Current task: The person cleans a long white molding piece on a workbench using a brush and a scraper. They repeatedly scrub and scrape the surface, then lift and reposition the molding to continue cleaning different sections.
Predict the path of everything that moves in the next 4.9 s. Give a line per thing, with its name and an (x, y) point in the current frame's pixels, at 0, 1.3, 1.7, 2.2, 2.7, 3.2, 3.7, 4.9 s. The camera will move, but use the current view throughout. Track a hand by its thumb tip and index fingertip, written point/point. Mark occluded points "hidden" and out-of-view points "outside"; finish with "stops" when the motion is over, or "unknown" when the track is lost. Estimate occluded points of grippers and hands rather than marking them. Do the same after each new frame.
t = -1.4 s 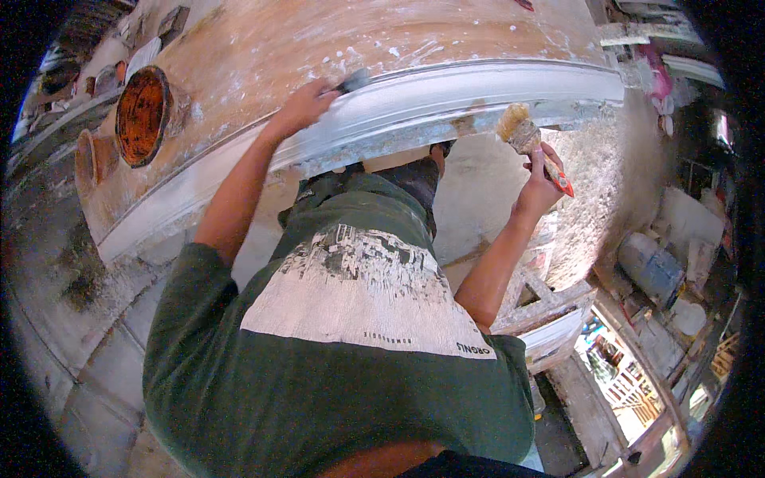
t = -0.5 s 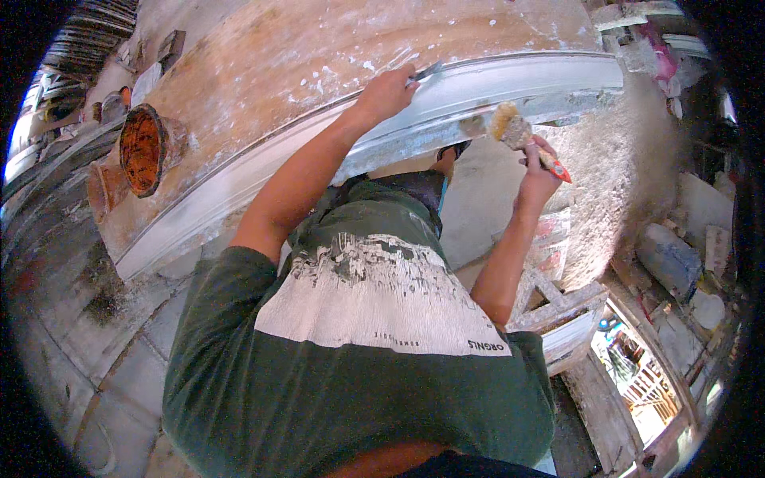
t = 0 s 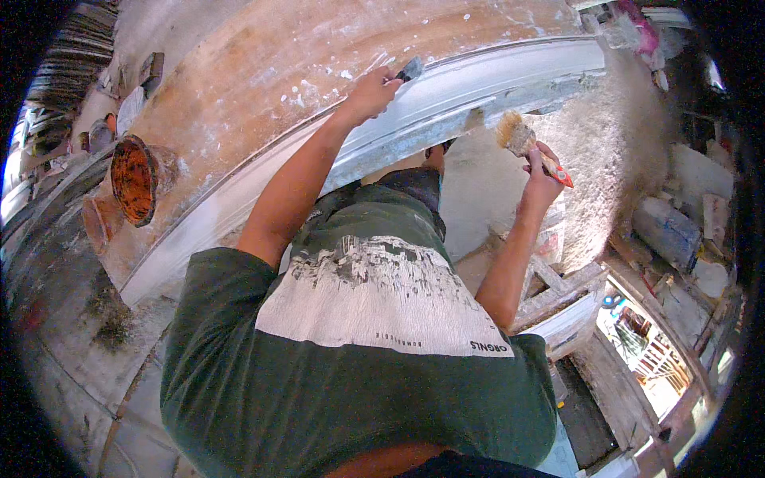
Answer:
paintbrush with red handle: (527, 145) (554, 99) (569, 48) (582, 40) (275, 133) (171, 227) (134, 264) (133, 290)
metal scraper with dark handle: (404, 74) (578, 37) (544, 22) (394, 166) (297, 253) (228, 310) (183, 326) (131, 314)
left hand: (391, 88)/(385, 89) (577, 42)/(567, 34) (544, 32)/(534, 30) (402, 177)/(402, 180) (305, 261)/(308, 260) (234, 311)/(238, 309) (186, 327)/(189, 326) (133, 316)/(131, 312)
right hand: (534, 149)/(537, 145) (553, 105)/(550, 95) (576, 58)/(573, 52) (581, 32)/(583, 33) (271, 133)/(270, 127) (171, 224)/(170, 218) (132, 264)/(132, 260) (135, 293)/(135, 290)

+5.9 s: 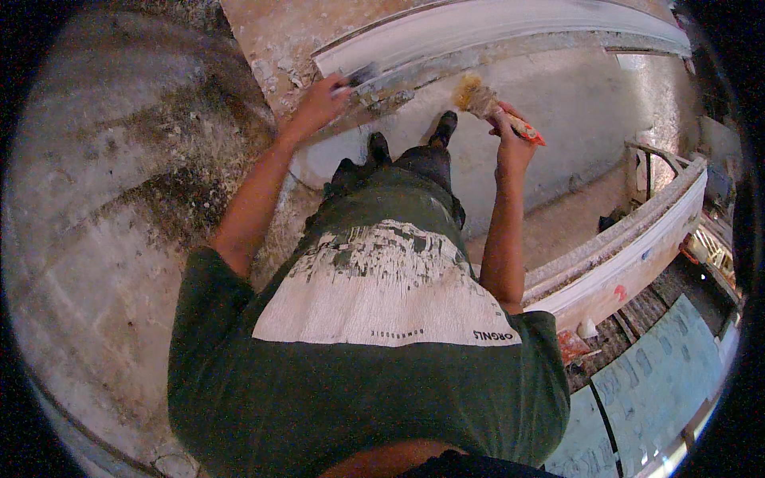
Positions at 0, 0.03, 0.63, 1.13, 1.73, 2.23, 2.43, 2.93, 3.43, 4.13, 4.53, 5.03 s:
paintbrush with red handle: (491, 106) (491, 106) (465, 70) (511, 63) (541, 64) (550, 64) (548, 89) (534, 92) outside (492, 3) stops
metal scraper with dark handle: (355, 79) (368, 74) (414, 53) (466, 40) (454, 45) (465, 43) (394, 67) (409, 63) (449, 41) (473, 42) (350, 87) (401, 63)
left hand: (352, 91)/(346, 83) (366, 87)/(360, 79) (412, 64)/(402, 58) (467, 48)/(455, 42) (454, 55)/(441, 47) (465, 50)/(455, 39) (387, 76)/(384, 67) (408, 71)/(401, 59) (452, 48)/(441, 45) (387, 139)/(380, 137) (381, 163)/(376, 162) (375, 147)/(373, 145)
right hand: (497, 111)/(500, 105) (498, 111)/(501, 106) (471, 71)/(472, 67) (513, 64)/(512, 63) (544, 67)/(542, 64) (554, 69)/(553, 66) (550, 91)/(550, 90) (538, 94)/(538, 90) (506, 23)/(494, 8) (486, 43)/(472, 38) (368, 81)/(360, 79) (419, 62)/(411, 54)

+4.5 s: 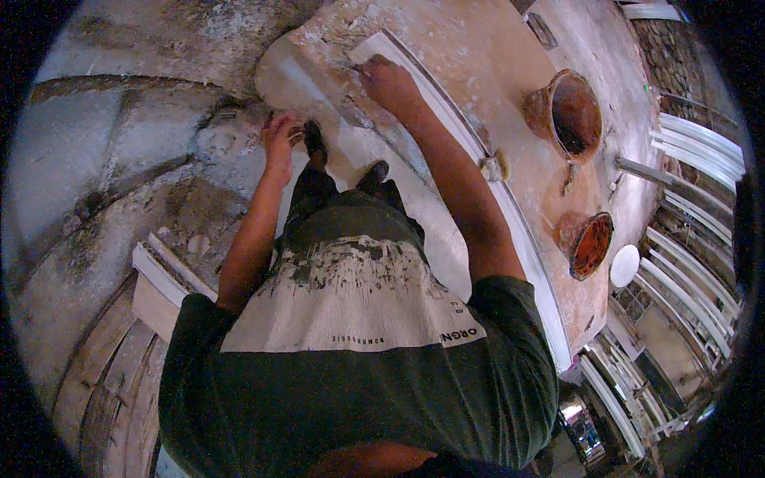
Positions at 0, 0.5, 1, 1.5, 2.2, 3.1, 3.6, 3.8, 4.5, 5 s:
paintbrush with red handle: (491, 170) (491, 170) (491, 170) (480, 153) (438, 163) (453, 253) (460, 292) (446, 295) (462, 308) (490, 337)
metal scraper with dark handle: (359, 68) (396, 107) (325, 25) (389, 62) (409, 75) (441, 165) (482, 215) (417, 140) (456, 194) (523, 288)
left hand: (292, 119)/(292, 116) (306, 109)/(308, 108) (330, 36)/(332, 37) (372, 74)/(383, 65) (391, 85)/(399, 73) (436, 168)/(443, 160) (476, 214)/(482, 208) (404, 132)/(420, 139) (448, 191)/(457, 192) (521, 285)/(524, 281)
right hand: (368, 82)/(369, 76) (402, 122)/(408, 114) (392, 99)/(420, 87) (471, 155)/(481, 153) (426, 171)/(430, 160) (457, 267)/(452, 262) (460, 306)/(456, 301) (446, 308)/(441, 303) (461, 323)/(456, 318) (489, 348)/(486, 344)

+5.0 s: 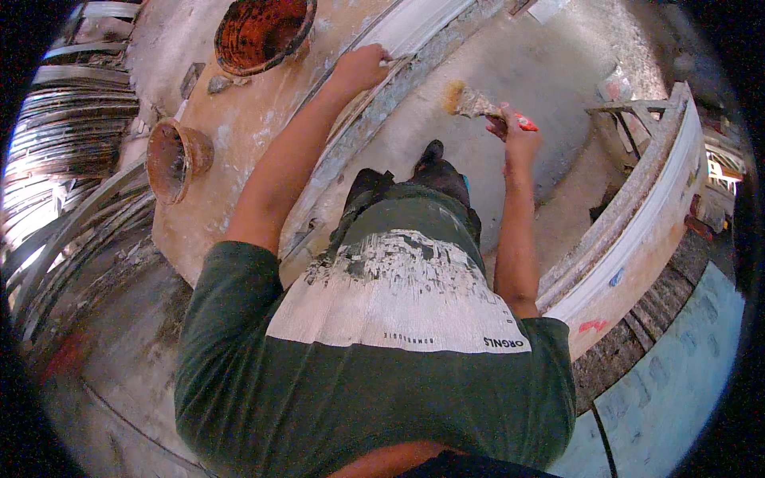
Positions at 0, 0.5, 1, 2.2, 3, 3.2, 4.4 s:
paintbrush with red handle: (484, 106) (482, 115) (454, 106) (551, 65) (554, 58) (556, 52) (558, 33)
metal scraper with dark handle: (396, 60) (341, 118) (309, 161) (463, 9) outside outside outside
left hand: (387, 70)/(385, 61) (343, 128)/(335, 126) (307, 175)/(302, 169) (454, 12)/(454, 7) (464, 7)/(454, 16) (465, 7)/(454, 6) outside
right hand: (505, 107)/(502, 108) (499, 113)/(495, 117) (471, 101)/(469, 104) (567, 69)/(562, 72) (568, 60)/(564, 63) (570, 54)/(566, 56) (569, 35)/(564, 39)

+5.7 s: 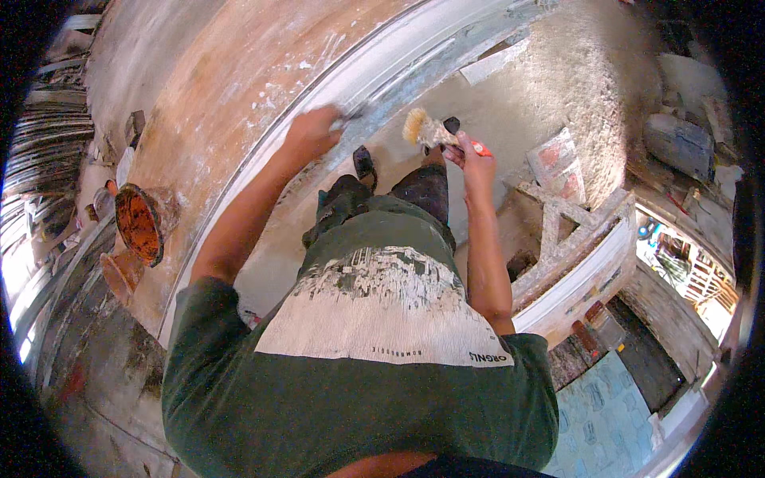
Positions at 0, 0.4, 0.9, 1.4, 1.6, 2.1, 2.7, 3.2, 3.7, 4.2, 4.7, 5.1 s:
paintbrush with red handle: (441, 135) (454, 107) (501, 101) (464, 116) (488, 100) (550, 87) (546, 75) (570, 29) outside outside outside outside
metal scraper with dark handle: (347, 118) (370, 101) (443, 46) (391, 81) (429, 47) (462, 31) (483, 19) (522, 2) outside outside outside outside
left hand: (336, 131)/(342, 117) (360, 118)/(366, 104) (436, 55)/(433, 46) (388, 91)/(389, 79) (430, 57)/(422, 57) (467, 37)/(457, 42) (487, 27)/(479, 28) (529, 6)/(520, 4) outside outside outside outside
right hand: (462, 134)/(458, 135) (474, 104)/(470, 106) (521, 104)/(516, 105) (483, 116)/(479, 115) (507, 101)/(501, 102) (566, 92)/(560, 92) (563, 77)/(557, 78) (586, 32)/(580, 32) outside outside outside outside

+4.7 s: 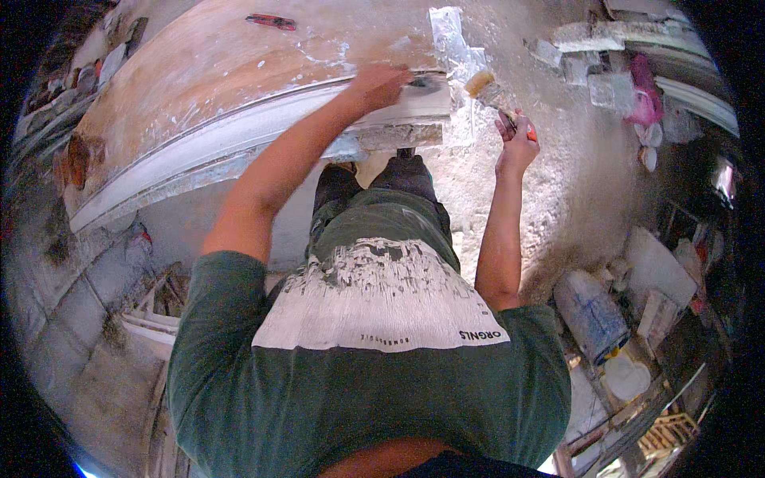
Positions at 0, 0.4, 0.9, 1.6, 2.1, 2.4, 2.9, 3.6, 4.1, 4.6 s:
paintbrush with red handle: (498, 103) (489, 101) (373, 42) (396, 49) stops
metal scraper with dark handle: (416, 82) (425, 80) (334, 87) (436, 90) (443, 111) (414, 108) (415, 120) (398, 120) (411, 120) (393, 120)
left hand: (396, 86)/(405, 78) (405, 86)/(412, 78) (354, 95)/(346, 89) (341, 164)/(338, 155) (352, 161)/(354, 153) (361, 152)/(364, 144) (360, 148)/(363, 141) (345, 146)/(349, 141) (331, 178)/(333, 169) (336, 179)/(339, 170)
right hand: (521, 117)/(518, 111) (513, 114)/(508, 110) (389, 42)/(400, 34) (454, 100)/(445, 85) (465, 109)/(449, 107) (443, 110)/(423, 110) (432, 122)/(419, 113) (402, 130)/(400, 119) (417, 121)/(409, 117) (404, 117)/(392, 116)

